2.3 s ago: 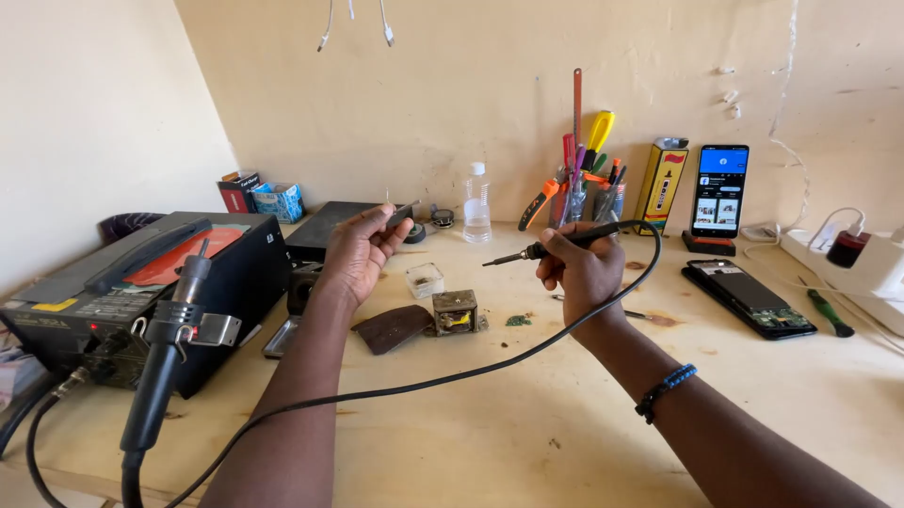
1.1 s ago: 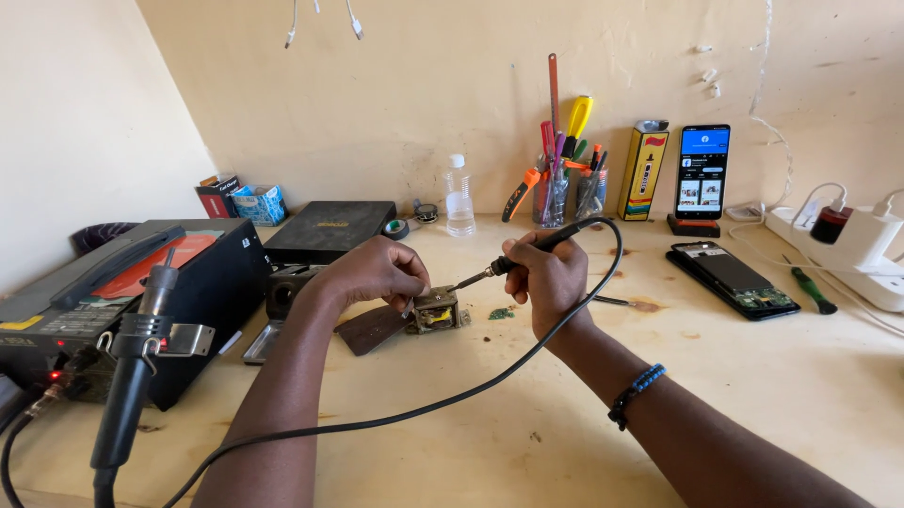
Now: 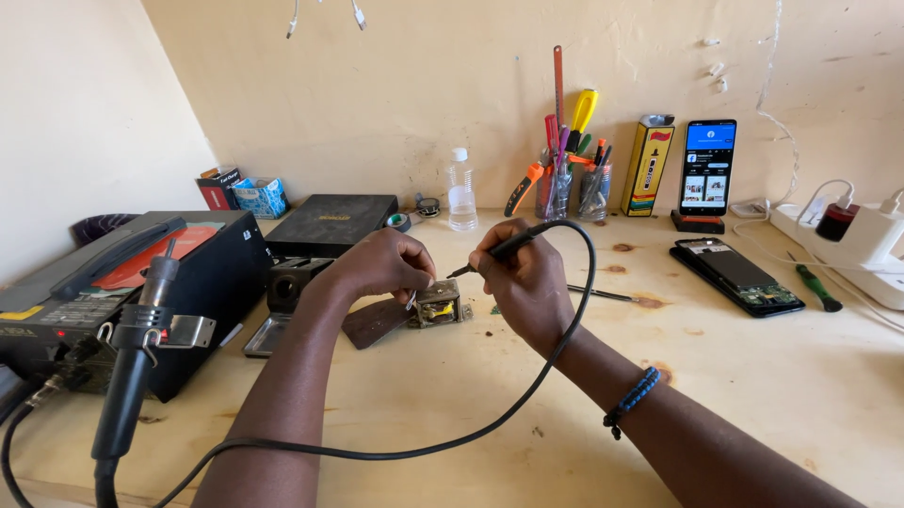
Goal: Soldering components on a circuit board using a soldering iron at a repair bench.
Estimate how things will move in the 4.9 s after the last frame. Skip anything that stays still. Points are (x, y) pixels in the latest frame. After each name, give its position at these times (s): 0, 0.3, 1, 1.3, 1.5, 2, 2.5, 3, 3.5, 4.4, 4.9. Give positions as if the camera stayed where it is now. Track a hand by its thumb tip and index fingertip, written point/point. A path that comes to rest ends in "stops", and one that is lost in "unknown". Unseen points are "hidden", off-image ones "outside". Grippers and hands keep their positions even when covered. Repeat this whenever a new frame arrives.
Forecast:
black corded soldering iron: (500, 251) (495, 254) (480, 266) (477, 267) (492, 250) (517, 232) (511, 241) (405, 298) (525, 239) (521, 252) (517, 254)
left hand: (430, 287)/(433, 279) (428, 285)/(434, 284) (427, 285)/(434, 287) (427, 285)/(432, 287) (428, 284)/(430, 286) (422, 268)/(417, 268) (375, 286)/(373, 289) (379, 312)/(370, 306) (399, 261)/(399, 258) (423, 282)/(427, 275) (433, 289)/(436, 278)
right hand: (477, 253)/(482, 249) (471, 254)/(476, 251) (458, 268)/(463, 265) (457, 273)/(460, 270) (471, 249)/(478, 243) (505, 220)/(509, 224) (510, 215)/(514, 235) (383, 313)/(384, 303) (519, 223)/(522, 232) (515, 243)/(527, 235) (510, 249)/(520, 239)

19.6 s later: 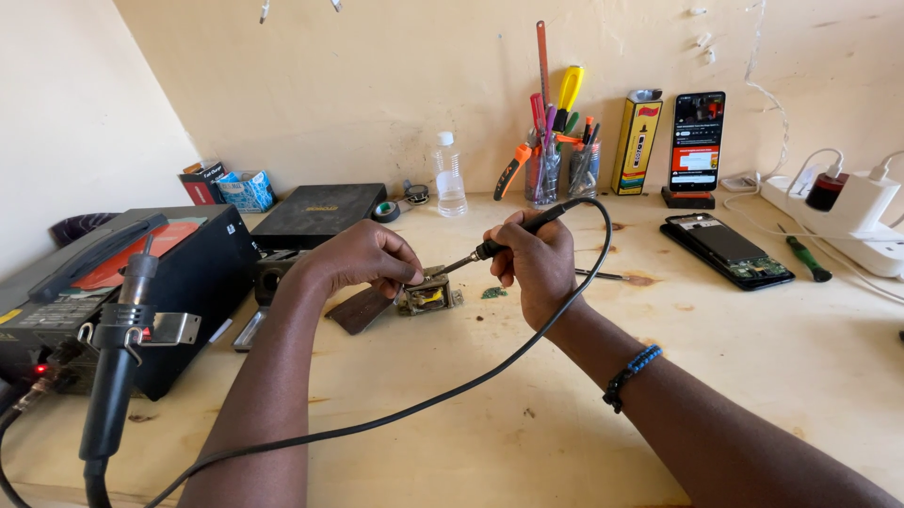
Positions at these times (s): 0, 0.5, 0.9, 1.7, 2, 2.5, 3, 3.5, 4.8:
right hand: (496, 233)/(502, 230) (496, 233)/(502, 230) (497, 232)/(503, 229) (497, 233)/(502, 230) (498, 232)/(504, 229) (497, 233)/(503, 229) (496, 233)/(501, 231) (500, 229)/(506, 226) (480, 245)/(466, 238)

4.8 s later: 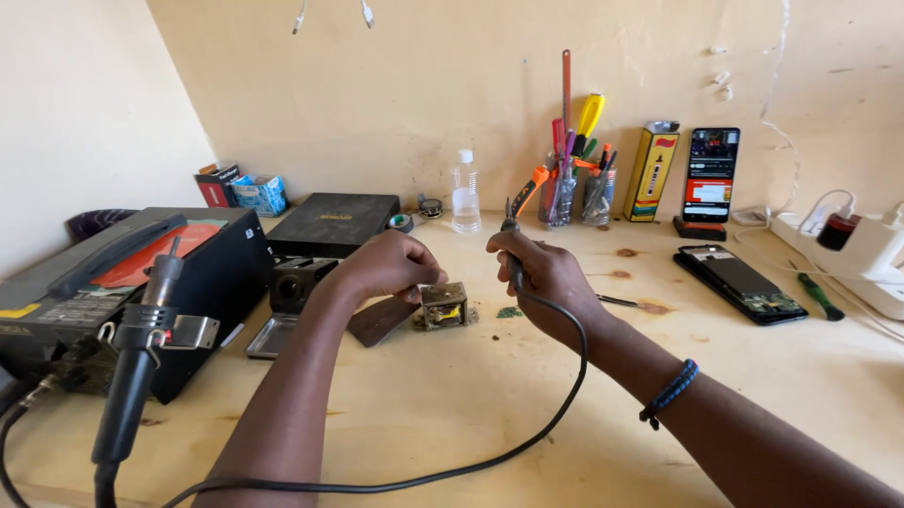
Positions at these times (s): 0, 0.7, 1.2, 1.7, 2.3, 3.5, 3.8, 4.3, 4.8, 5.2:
black corded soldering iron: (513, 257) (513, 264) (526, 253) (552, 245) (564, 248) (562, 234) (560, 234) (560, 236) (564, 237) (585, 232)
metal tweezers: hidden hidden (440, 302) (471, 278) (483, 274) (489, 274) (491, 276) (490, 275) (489, 278) (484, 281)
tiny circuit board piece: (442, 289) (465, 280) (483, 273) (512, 259) (519, 269) (520, 251) (520, 251) (519, 251) (519, 248) (512, 243)
left hand: (443, 279)/(441, 278) (456, 296)/(449, 289) (482, 282)/(478, 276) (507, 265)/(508, 261) (515, 283)/(513, 265) (520, 261)/(517, 245) (521, 260)/(518, 245) (521, 260)/(517, 244) (519, 257)/(517, 241) (509, 251)/(509, 244)
right hand: (505, 262)/(491, 254) (489, 289)/(486, 260) (492, 272)/(500, 244) (518, 263)/(528, 235) (528, 269)/(541, 234) (532, 258)/(544, 222) (533, 255)/(543, 222) (534, 254)/(542, 224) (532, 255)/(543, 224) (551, 219)/(544, 212)

